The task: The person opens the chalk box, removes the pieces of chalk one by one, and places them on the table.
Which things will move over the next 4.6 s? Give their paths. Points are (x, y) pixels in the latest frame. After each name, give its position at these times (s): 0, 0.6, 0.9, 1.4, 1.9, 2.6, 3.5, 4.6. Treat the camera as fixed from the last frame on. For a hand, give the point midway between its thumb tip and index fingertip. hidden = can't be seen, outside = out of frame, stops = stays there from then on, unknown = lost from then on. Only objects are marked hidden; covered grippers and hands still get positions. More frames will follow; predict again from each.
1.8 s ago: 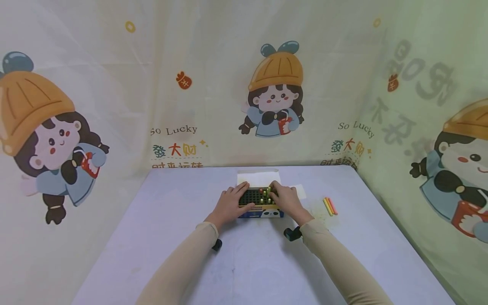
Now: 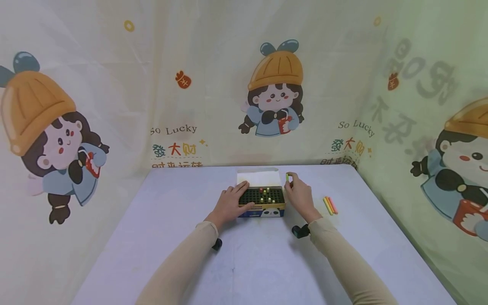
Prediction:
green chalk stick: (288, 179) (300, 181) (308, 185) (318, 196) (320, 198) (321, 200) hidden (325, 206)
right hand: (288, 178) (301, 181) (309, 185) (321, 198) (324, 199) (324, 202) (322, 201) (285, 182)

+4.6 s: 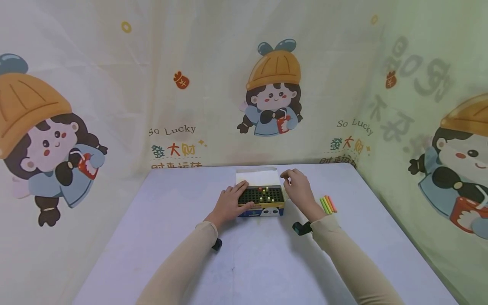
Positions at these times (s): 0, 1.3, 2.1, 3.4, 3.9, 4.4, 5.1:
pale yellow-green chalk stick: hidden (270, 199) (272, 196) (272, 195) (272, 195) (272, 193) (276, 182)
right hand: (284, 181) (272, 203) (271, 200) (271, 196) (272, 200) (271, 196) (276, 186)

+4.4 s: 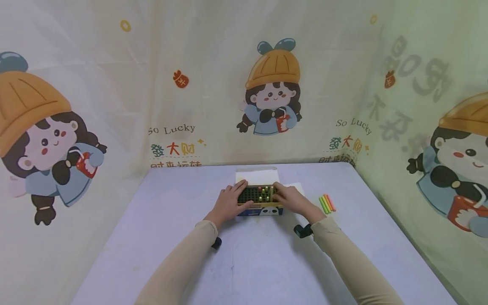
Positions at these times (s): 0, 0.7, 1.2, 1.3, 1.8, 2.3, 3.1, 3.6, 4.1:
pale yellow-green chalk stick: (271, 192) (275, 181) (291, 178) (294, 179) (307, 187) (310, 200) (319, 202) (320, 201) hidden
right hand: (271, 196) (276, 185) (292, 183) (296, 183) (308, 192) (314, 204) (327, 208) (330, 206) (326, 198)

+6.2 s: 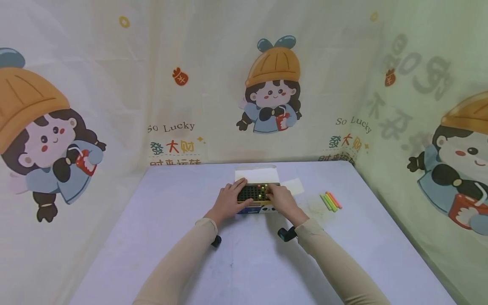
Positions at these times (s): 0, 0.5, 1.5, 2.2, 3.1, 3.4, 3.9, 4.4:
white chalk stick: (268, 195) (268, 194) (266, 191) (266, 190) (267, 186) (269, 182) (286, 181) (308, 187)
right hand: (266, 197) (266, 194) (264, 191) (265, 196) (266, 189) (268, 187) (287, 187) (310, 191)

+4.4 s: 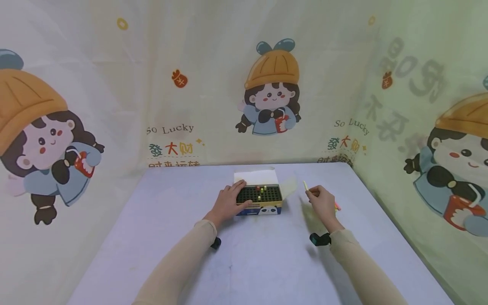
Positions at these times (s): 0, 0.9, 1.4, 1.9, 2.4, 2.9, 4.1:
white chalk stick: (307, 188) (321, 201) (321, 201) (321, 202) (320, 202) hidden hidden
right hand: (309, 192) (327, 207) (329, 208) (329, 208) (328, 207) (324, 199) (301, 175)

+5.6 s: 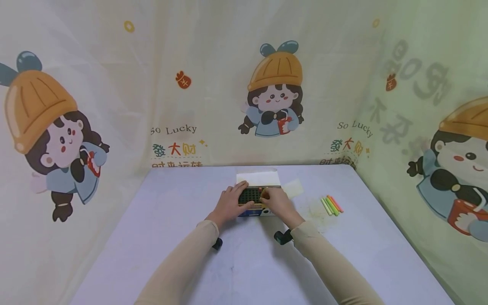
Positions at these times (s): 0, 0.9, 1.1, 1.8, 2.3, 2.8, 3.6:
yellow chalk stick: (261, 198) (261, 197) (261, 197) (261, 196) (262, 195) (261, 193) (264, 188)
right hand: (260, 202) (260, 196) (260, 195) (260, 199) (260, 196) (261, 198) (264, 191)

